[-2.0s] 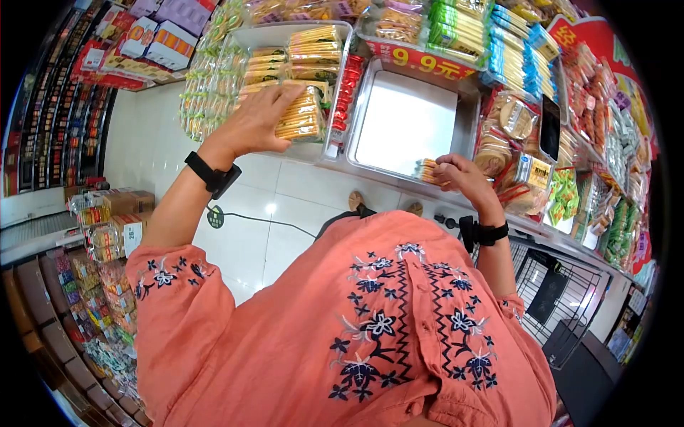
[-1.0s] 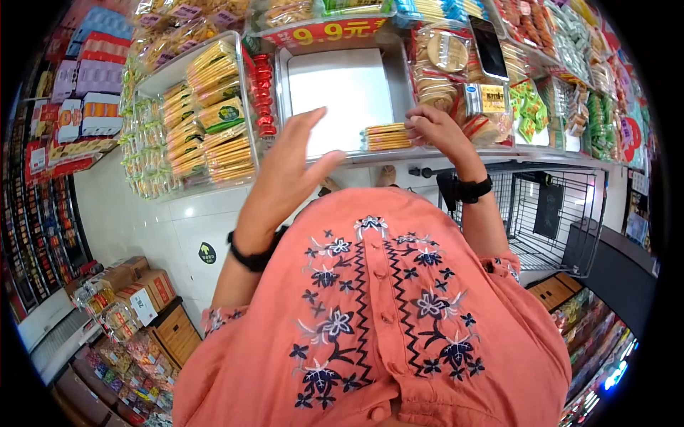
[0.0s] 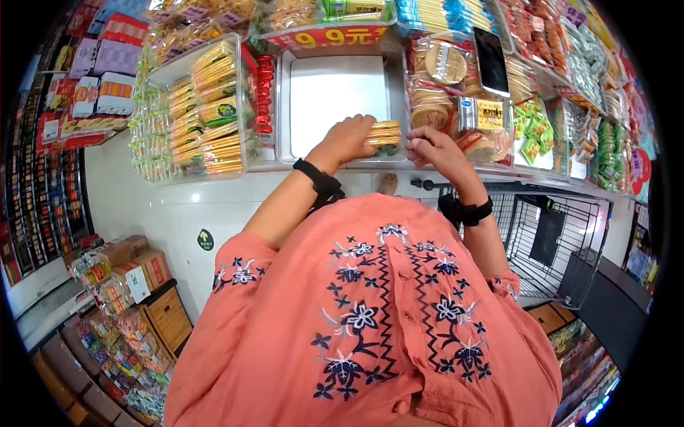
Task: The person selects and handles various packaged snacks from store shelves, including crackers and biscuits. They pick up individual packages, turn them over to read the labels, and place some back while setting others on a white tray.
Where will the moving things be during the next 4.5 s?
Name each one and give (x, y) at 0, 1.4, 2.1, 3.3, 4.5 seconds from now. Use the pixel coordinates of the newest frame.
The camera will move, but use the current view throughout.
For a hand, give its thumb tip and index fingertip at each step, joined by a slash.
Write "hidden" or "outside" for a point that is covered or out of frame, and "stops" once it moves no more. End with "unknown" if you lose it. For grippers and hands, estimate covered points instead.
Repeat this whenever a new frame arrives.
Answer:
small stack of yellow-green cracker packs: (381, 135) (205, 115) stops
left hand: (369, 149)/(373, 124) (194, 128)/(174, 105) (315, 130)/(296, 122) (322, 138)/(304, 130) (322, 137)/(305, 124)
right hand: (416, 143)/(409, 140) (379, 127)/(381, 117) (373, 129)/(378, 123) (375, 131)/(383, 128) (385, 131)/(386, 118)

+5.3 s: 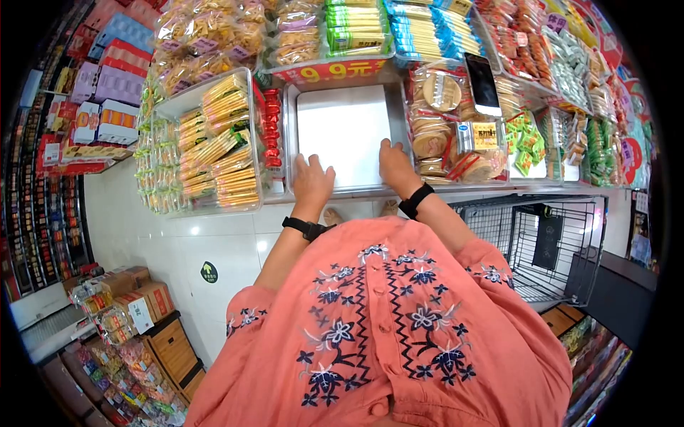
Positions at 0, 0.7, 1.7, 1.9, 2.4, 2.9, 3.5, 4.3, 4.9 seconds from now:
small stack of yellow-green cracker packs: (216, 148) (216, 148) (216, 148) (216, 148) (216, 148) (216, 148) (218, 146) (217, 136) (209, 128)
left hand: (330, 170)/(314, 158) (332, 171)/(315, 159) (332, 178)/(320, 164) (330, 197)/(324, 177) (213, 183)/(206, 160) (192, 172)/(180, 158) (201, 163)/(195, 153) (198, 149)/(192, 141) (178, 136)/(186, 130)
right hand: (388, 160)/(388, 147) (388, 159)/(387, 149) (384, 147)/(377, 140) (366, 161)/(378, 164) (277, 171)/(282, 175) (200, 402)/(200, 402) (278, 326)/(263, 284) (341, 109)/(339, 135) (319, 113)/(309, 115)

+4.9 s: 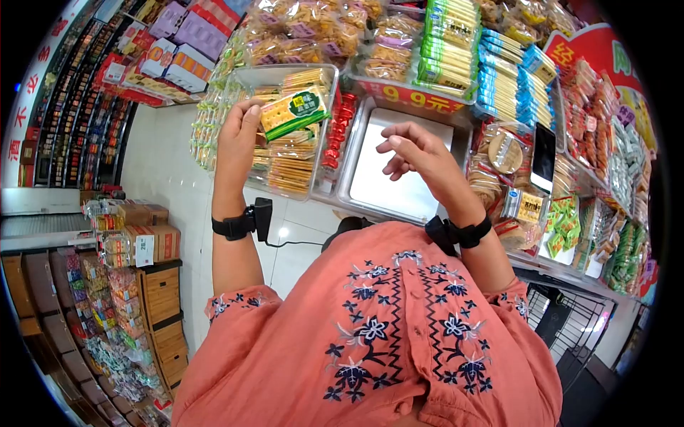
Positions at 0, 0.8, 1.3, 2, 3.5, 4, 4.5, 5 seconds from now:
small stack of yellow-green cracker packs: (292, 113) (292, 123) (291, 130) stops
yellow-green cracker pack: hidden hidden (306, 75) (309, 80) (377, 139) (407, 139) stops
left hand: (256, 107)/(265, 105) (265, 123)/(270, 117) (287, 94)/(292, 76) (294, 83)/(296, 74) (359, 126)/(362, 125) (374, 132)/(376, 130) stops
right hand: (395, 137)/(384, 135) (406, 137)/(394, 135) (403, 138)/(393, 138) (409, 140)/(399, 141) (418, 133)/(401, 131) (437, 140)/(426, 140) stops

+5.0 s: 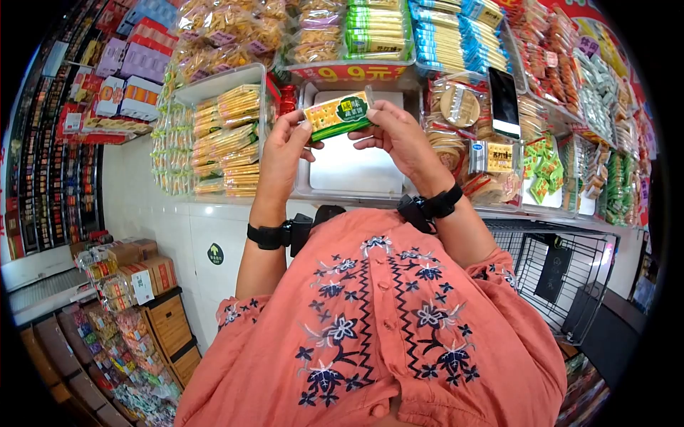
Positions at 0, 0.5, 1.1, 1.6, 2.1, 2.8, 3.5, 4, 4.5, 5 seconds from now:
yellow-green cracker pack: (337, 115) (337, 116) (336, 120) (338, 119) (345, 122) (346, 125) (349, 130) (355, 124) (362, 105) (387, 93)
left hand: (306, 122)/(309, 113) (307, 124)/(310, 115) (305, 127)/(307, 119) (307, 130)/(310, 117) (315, 144)/(313, 120) (319, 149)/(315, 117) (317, 125)/(327, 135) (327, 122)/(331, 130) (345, 116)/(342, 108) (374, 97)/(370, 90)
right hand: (372, 109)/(361, 110) (372, 110)/(364, 111) (371, 115)/(364, 117) (376, 116)/(364, 113) (391, 119)/(369, 95) (388, 129)/(369, 102) (381, 120)/(371, 131) (386, 118)/(375, 126) (401, 124)/(398, 110) (420, 140)/(416, 130)

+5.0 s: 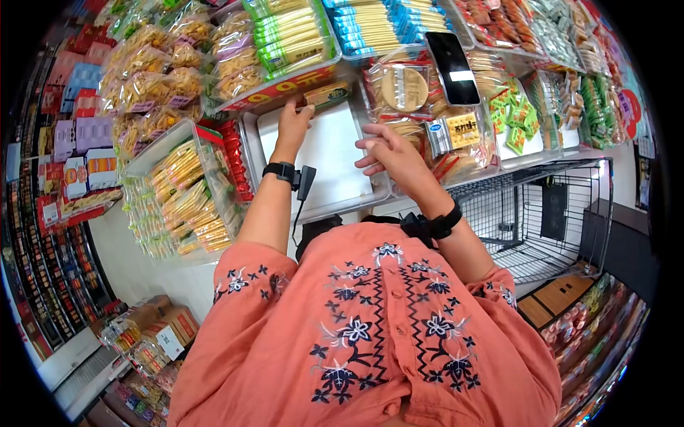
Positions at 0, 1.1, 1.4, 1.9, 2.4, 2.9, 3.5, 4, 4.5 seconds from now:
yellow-green cracker pack: hidden hidden hidden (173, 159) (173, 159) (179, 155) (174, 154) (151, 152) (176, 160)
left hand: (313, 105)/(308, 99) (321, 90)/(315, 95) (319, 93)/(313, 95) (297, 129)/(297, 124) (161, 167)/(154, 153) (179, 159)/(174, 145) (173, 155)/(168, 142) (152, 157)/(142, 152) (180, 158)/(172, 150)
right hand: (369, 143)/(364, 131) (370, 148)/(363, 139) (365, 148)/(358, 140) (315, 145)/(312, 154) (280, 168)/(276, 160) (292, 165)/(287, 163) stops

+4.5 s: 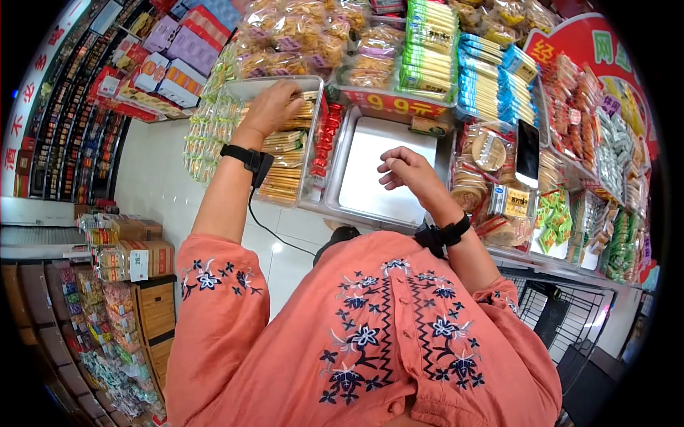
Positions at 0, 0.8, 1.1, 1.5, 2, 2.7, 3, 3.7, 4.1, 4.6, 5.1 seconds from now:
yellow-green cracker pack: (299, 98) (355, 113) (387, 144) (407, 136) (392, 142) (392, 143) (391, 144) (399, 142) (401, 135) (396, 136) (413, 153)
left hand: (301, 100)/(297, 90) (336, 110)/(335, 98) (371, 122)/(372, 117) (376, 145)/(376, 134) (359, 146)/(358, 135) (365, 150)/(363, 137) (364, 146)/(362, 134) (372, 139)/(374, 136) (381, 136)/(385, 127) (382, 126)/(383, 101) (398, 155)/(395, 148)
right hand: (389, 160)/(383, 159) (386, 133)/(380, 108) (402, 138)/(397, 140) (423, 139)/(416, 133) (418, 148)/(408, 145) (416, 153)/(408, 146) (421, 150)/(411, 145) (427, 149)/(421, 149) (428, 150)/(423, 138) (415, 168)/(407, 150) (433, 163)/(433, 148)

